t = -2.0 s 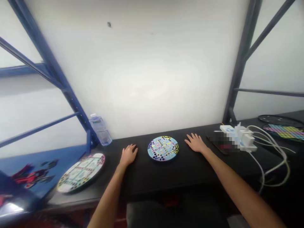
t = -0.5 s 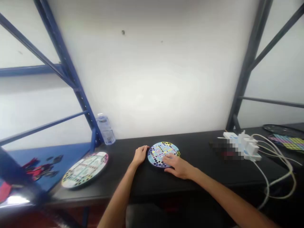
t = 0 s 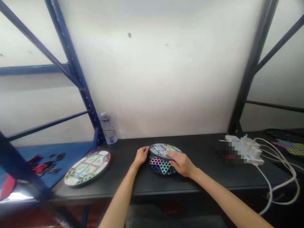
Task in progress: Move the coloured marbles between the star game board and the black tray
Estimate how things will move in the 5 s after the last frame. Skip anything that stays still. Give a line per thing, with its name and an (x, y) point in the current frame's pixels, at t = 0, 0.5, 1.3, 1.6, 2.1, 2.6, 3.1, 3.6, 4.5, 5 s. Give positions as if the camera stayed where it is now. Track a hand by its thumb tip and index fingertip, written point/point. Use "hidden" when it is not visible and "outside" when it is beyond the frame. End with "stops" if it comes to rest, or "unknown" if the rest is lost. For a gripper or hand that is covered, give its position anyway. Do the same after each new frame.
round black tray lid with patterned top: (166, 151) (187, 142) (186, 144) stops
right hand: (172, 162)/(167, 154) (200, 136)/(198, 139) (182, 151)/(182, 152) (181, 156)/(179, 155) (178, 154)/(179, 154) (180, 139)/(180, 142) (178, 156)/(179, 157) (183, 144)/(184, 147) (182, 159)/(180, 161) (184, 140)/(184, 144)

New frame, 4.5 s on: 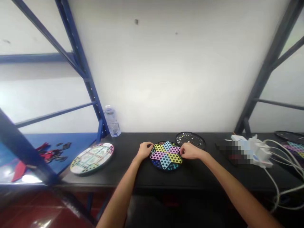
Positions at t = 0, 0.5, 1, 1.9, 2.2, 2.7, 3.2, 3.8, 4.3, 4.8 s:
right hand: (184, 155)/(182, 157) (188, 137)/(187, 141) (178, 151)/(182, 153) (188, 137)/(188, 140) (183, 138)/(186, 143) (181, 157)/(179, 156) (188, 138)/(188, 140) (182, 158)/(182, 158) (190, 140)/(189, 142) (189, 134)/(193, 141)

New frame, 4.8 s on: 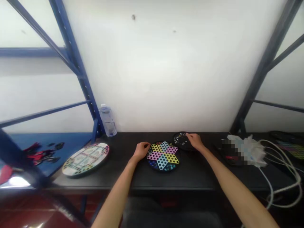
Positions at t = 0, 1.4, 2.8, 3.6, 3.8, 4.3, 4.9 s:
right hand: (186, 135)/(191, 141) (186, 147)/(187, 147) (175, 162)/(173, 164) (178, 160)/(178, 161) (179, 160)/(179, 160) (182, 157)/(181, 156) (182, 142)/(181, 141)

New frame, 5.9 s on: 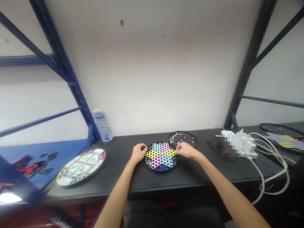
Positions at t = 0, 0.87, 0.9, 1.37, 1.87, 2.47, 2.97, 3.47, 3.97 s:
right hand: (177, 153)/(178, 153) (174, 156)/(178, 158) (174, 156)/(178, 159) (179, 147)/(179, 150) (174, 146)/(177, 154) (174, 159)/(176, 161) (180, 141)/(179, 144) (175, 152)/(177, 156) (173, 160)/(174, 159)

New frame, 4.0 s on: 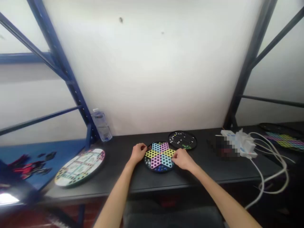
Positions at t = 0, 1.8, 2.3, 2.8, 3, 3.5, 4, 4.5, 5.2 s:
bunch of teal marbles: hidden (189, 146) hidden hidden hidden hidden (192, 138) stops
left hand: (146, 148)/(147, 149) (146, 147)/(147, 149) (146, 147)/(147, 149) (146, 148)/(147, 149) (147, 147)/(147, 149) (147, 148)/(148, 149) (146, 148)/(147, 149) (147, 148)/(148, 149) (140, 152)/(145, 145)
right hand: (172, 160)/(174, 159) (186, 140)/(185, 143) (188, 130)/(190, 134) unknown

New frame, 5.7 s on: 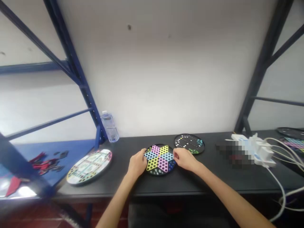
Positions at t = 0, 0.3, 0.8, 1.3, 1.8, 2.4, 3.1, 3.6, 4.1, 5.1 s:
left hand: (144, 158)/(147, 150) (148, 148)/(149, 144) (147, 149)/(150, 147) stops
right hand: (176, 158)/(175, 158) (177, 153)/(178, 153) (178, 157)/(177, 157) (181, 145)/(181, 148) (182, 142)/(183, 146) (175, 157)/(177, 158) (175, 156)/(177, 157) (178, 149)/(179, 152) (175, 152)/(179, 155) (179, 147)/(180, 153)

